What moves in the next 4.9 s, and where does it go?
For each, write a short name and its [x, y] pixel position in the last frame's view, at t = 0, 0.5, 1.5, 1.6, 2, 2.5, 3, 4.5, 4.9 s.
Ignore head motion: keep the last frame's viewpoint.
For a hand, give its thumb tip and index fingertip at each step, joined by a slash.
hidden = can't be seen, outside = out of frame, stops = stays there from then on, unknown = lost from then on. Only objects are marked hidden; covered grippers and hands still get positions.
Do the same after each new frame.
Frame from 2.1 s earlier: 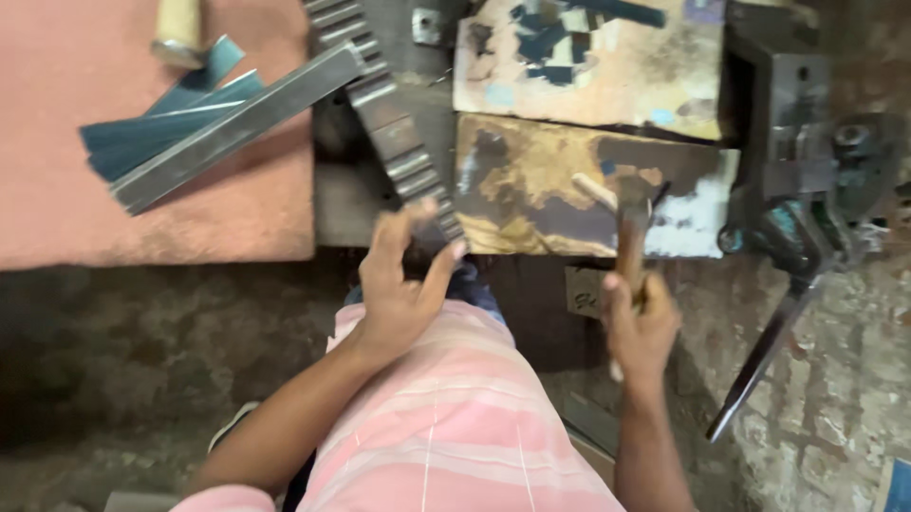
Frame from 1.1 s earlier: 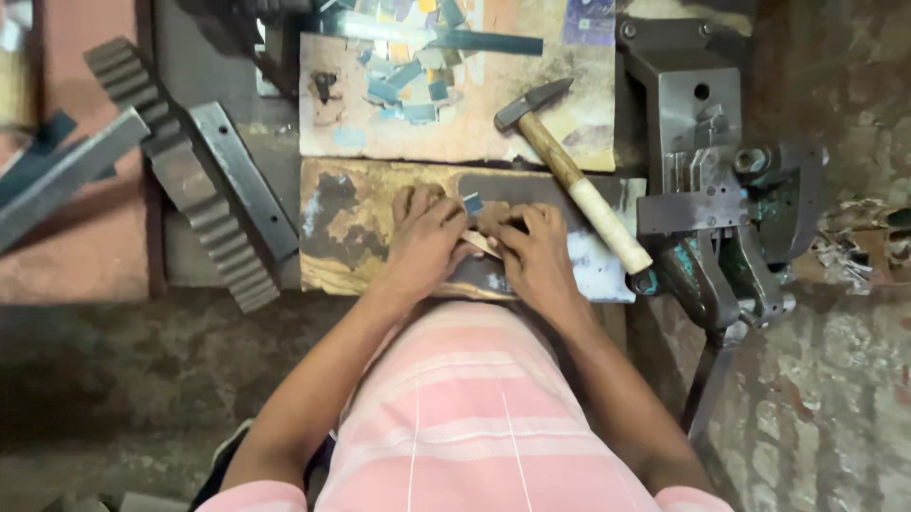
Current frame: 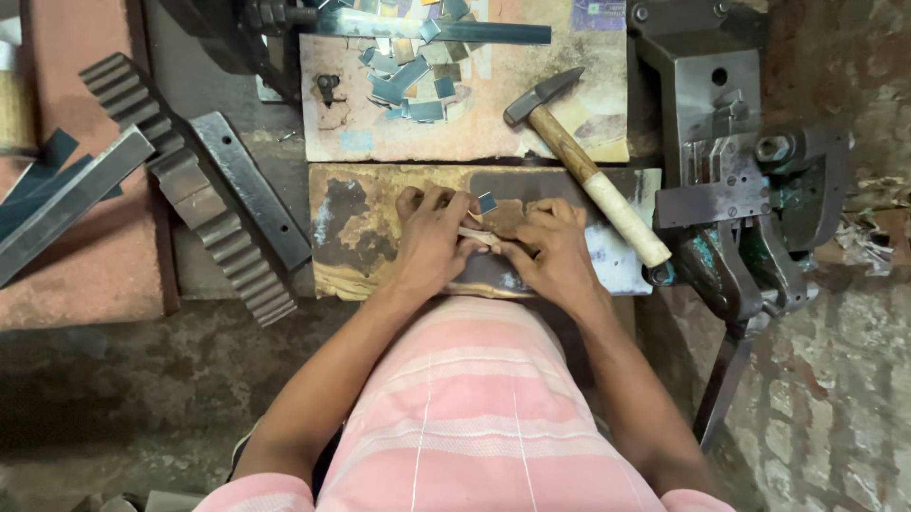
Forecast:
dark bent steel strip: [484, 228] [564, 203] [726, 153] [729, 154] [716, 155] [634, 126] [489, 236] [564, 208] [679, 157]
hook-shaped wooden template: [480, 236] [509, 273] stops
long steel bender lever: [723, 384] [723, 384] [675, 449] [669, 441] [662, 423] [708, 395] [731, 419] [731, 419] [649, 406]
left hand: [482, 245]/[476, 208] [498, 267]/[503, 235] [683, 159]/[698, 151] [683, 161]/[701, 153] [677, 163]/[696, 156] [610, 162]/[623, 128] [451, 251]/[474, 229] [529, 224]/[537, 210] [652, 169]/[660, 161]
right hand: [498, 252]/[507, 237] [560, 264]/[557, 252] outside [673, 498]/outside [655, 474]/[676, 490] [662, 410]/[683, 413] [553, 241]/[553, 220] [608, 290]/[651, 277] [629, 439]/[639, 452]

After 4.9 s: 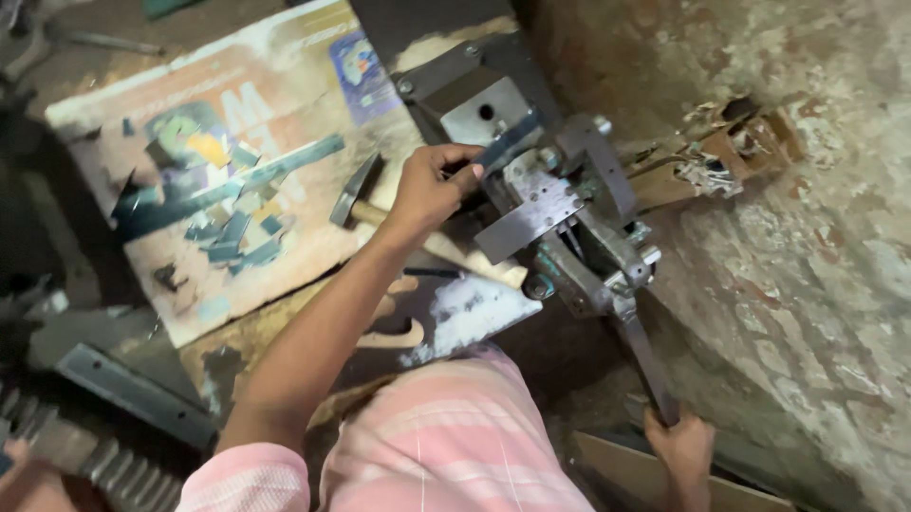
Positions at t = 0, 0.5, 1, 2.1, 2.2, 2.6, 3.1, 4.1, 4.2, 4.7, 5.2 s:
dark bent steel strip: [498, 148] [532, 132] [489, 138] [368, 315] [369, 317] [369, 316] [376, 296] [521, 133] [524, 127] [485, 132] [367, 321]
hook-shaped wooden template: [387, 340] [387, 340] [387, 340] [373, 318] [374, 322] [375, 320] [385, 324] [405, 332] stops
long steel bender lever: [648, 364] [659, 385] [648, 372] [617, 375] [617, 375] [617, 375] [617, 375] [666, 376] [674, 378] [673, 370] [592, 390]
left hand: [480, 171]/[487, 160] [504, 152]/[515, 142] [473, 164]/[478, 148] [367, 329]/[347, 317] [366, 331]/[348, 319] [365, 333]/[349, 317] [388, 312]/[382, 287] [506, 149]/[512, 145] [505, 149]/[511, 143] [467, 175]/[459, 146] [356, 322]/[339, 308]
right hand: [649, 404]/[668, 410] [691, 438]/[715, 448] [645, 413]/[674, 421] [384, 332]/[377, 313] [386, 333]/[379, 313] [387, 335]/[381, 314] [403, 325]/[404, 310] [691, 424]/[721, 441] [690, 417]/[716, 435] [677, 414]/[703, 425] [428, 426]/[432, 367]

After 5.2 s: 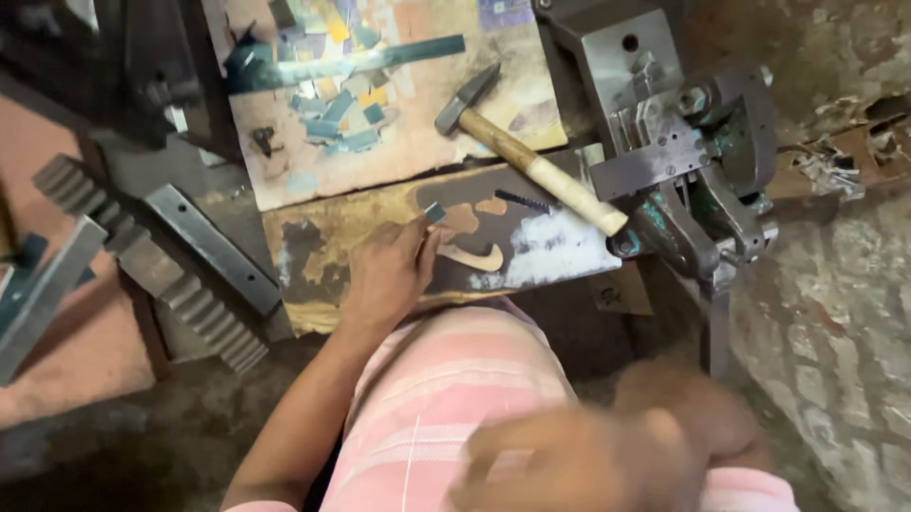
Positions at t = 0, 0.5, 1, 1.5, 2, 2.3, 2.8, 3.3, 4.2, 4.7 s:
dark bent steel strip: [453, 242] [439, 251] [438, 253] [443, 258] [458, 250] [463, 250] [465, 250] [464, 250] [470, 250] [474, 250]
hook-shaped wooden template: [470, 259] [470, 259] [441, 257] [447, 264] [467, 263] [470, 267] stops
left hand: [442, 240]/[429, 223] [434, 266]/[421, 237] [428, 263]/[418, 248] [431, 274]/[430, 255] [437, 265]/[452, 251] [436, 266]/[453, 257] [438, 265]/[453, 256] [440, 266]/[453, 256] [438, 263]/[459, 251] [445, 267]/[466, 246]
right hand: [545, 335]/[562, 281] [494, 329]/[498, 269] [451, 272]/[452, 250] [454, 276]/[458, 258] [470, 277]/[470, 247] [477, 281]/[477, 232] [476, 280]/[486, 234] [480, 284]/[483, 232] [486, 287]/[492, 242] [492, 296]/[487, 250]

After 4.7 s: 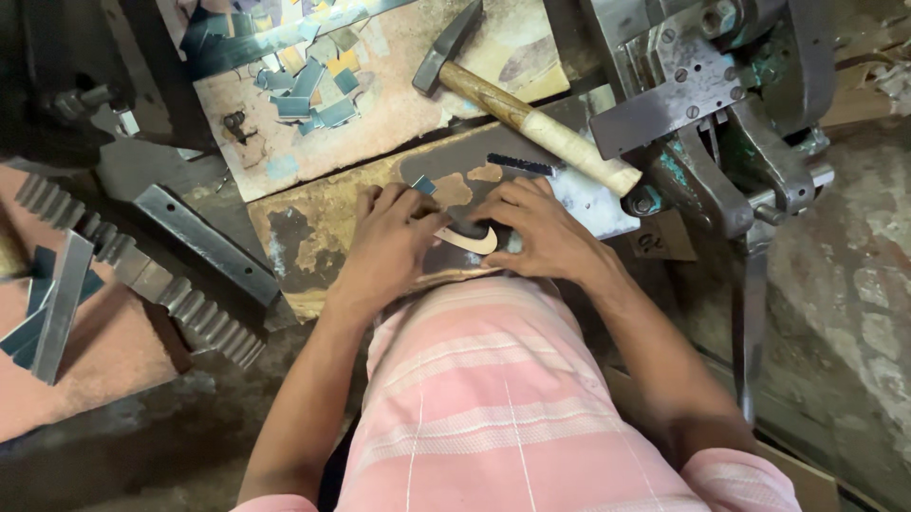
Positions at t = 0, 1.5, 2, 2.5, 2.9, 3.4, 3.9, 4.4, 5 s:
dark bent steel strip: [461, 220] [489, 222] [467, 218] [496, 188] [525, 158] outside outside [639, 8] [447, 209]
left hand: [430, 244]/[450, 219] [470, 257]/[485, 214] [453, 240]/[453, 221] [458, 239]/[456, 215] [527, 173]/[524, 147] [639, 15]/[647, 7] [621, 26]/[643, 12] [608, 42]/[622, 25] [429, 220]/[445, 197]
right hand: [488, 267]/[476, 219] [496, 254]/[511, 226] [499, 256]/[502, 209] [494, 236]/[486, 222] [613, 227]/[642, 220] [787, 432]/[821, 434] [752, 391]/[776, 405] [742, 383]/[766, 395] [662, 283]/[697, 269]

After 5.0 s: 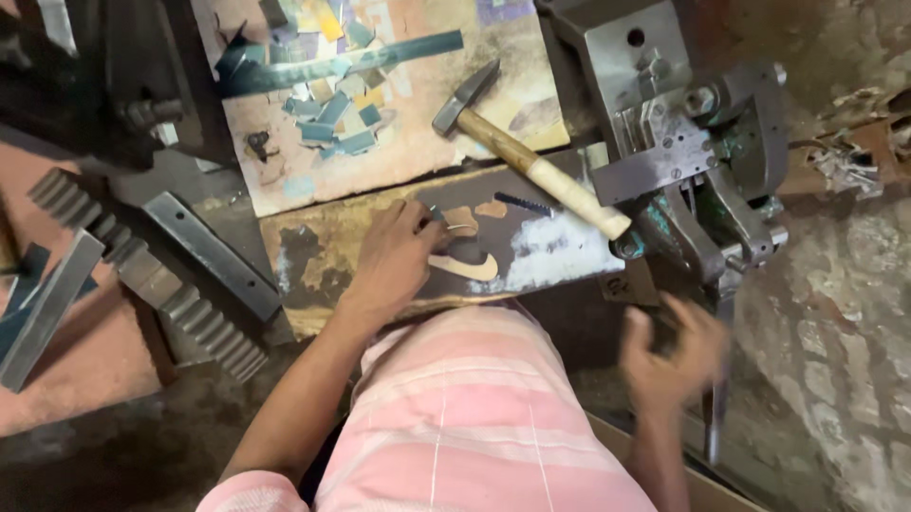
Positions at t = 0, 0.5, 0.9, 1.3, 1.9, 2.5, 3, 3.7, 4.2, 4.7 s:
wooden-handled hammer: [530, 164] [530, 164] [530, 164] [530, 164] [530, 164] [530, 164] [530, 164] [449, 111] [200, 16] [378, 144]
dark bent steel strip: [450, 230] [441, 254] [450, 253] [450, 248] [459, 250] [456, 250] [452, 246] [43, 75] [47, 14] outside
hook-shaped wooden template: [463, 267] [454, 271] [461, 269] [462, 272] [460, 269] [459, 265] [458, 263] [449, 296] stops
left hand: [432, 239]/[449, 219] [425, 262]/[436, 240] [439, 273]/[442, 257] [437, 275]/[451, 263] [442, 271]/[448, 248] [446, 270]/[449, 249] [441, 275]/[447, 240] [63, 49]/[25, 15] [92, 49]/[73, 18] [3, 110]/outside
right hand: [635, 318]/[666, 307] [462, 259]/[461, 247] [468, 286]/[470, 259] [472, 287]/[467, 236] [480, 288]/[469, 236] [474, 280]/[467, 238] [477, 260]/[468, 249] [416, 115]/[442, 97] [202, 19]/outside [353, 159]/[348, 122]

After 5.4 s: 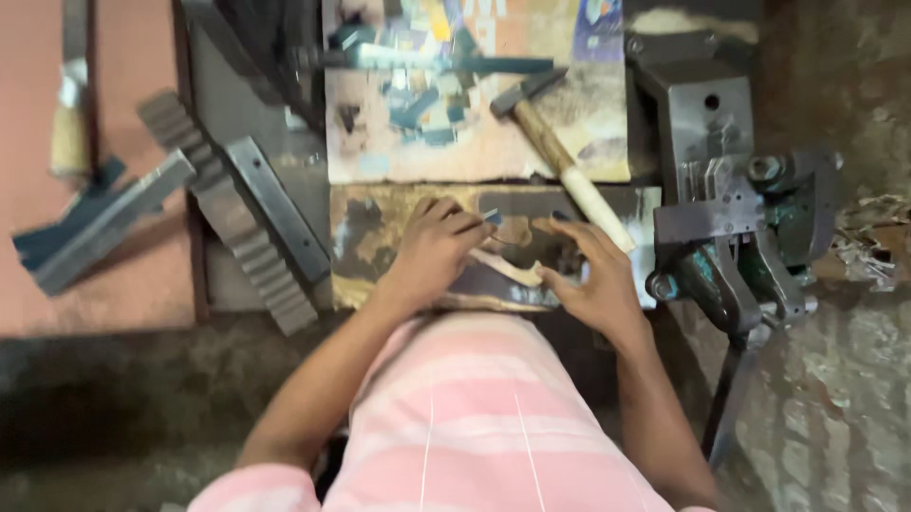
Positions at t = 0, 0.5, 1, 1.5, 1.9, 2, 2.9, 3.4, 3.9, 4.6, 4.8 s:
dark bent steel strip: [491, 242] [498, 238] [505, 234] [500, 236] [503, 238] [503, 236] [503, 233] [491, 233] [478, 232] [647, 154] [695, 144]
hook-shaped wooden template: [505, 267] [513, 268] [526, 273] [528, 278] [536, 273] [537, 272] [532, 271] [493, 253] [493, 246] [493, 265] [493, 265]
long steel bender lever: [714, 385] [714, 385] [714, 385] [714, 385] [714, 385] [714, 385] [714, 385] [714, 385] [714, 385] [707, 384] [680, 418]
left hand: [467, 253]/[491, 232] [496, 267]/[508, 247] [518, 269]/[543, 239] [517, 275]/[535, 250] [524, 275]/[531, 258] [528, 275]/[533, 260] [524, 277]/[535, 262] [474, 258]/[486, 245] [477, 255]/[491, 239] [627, 163]/[638, 153] [683, 143]/[704, 135]
right hand: [541, 274]/[549, 230] [523, 281]/[536, 260] [537, 278]/[550, 251] [539, 284]/[547, 253] [549, 276]/[558, 245] [551, 275]/[561, 246] [542, 281]/[548, 250] [503, 266]/[515, 229] [499, 259]/[513, 229] [678, 393]/[706, 406] [669, 459]/[686, 477]

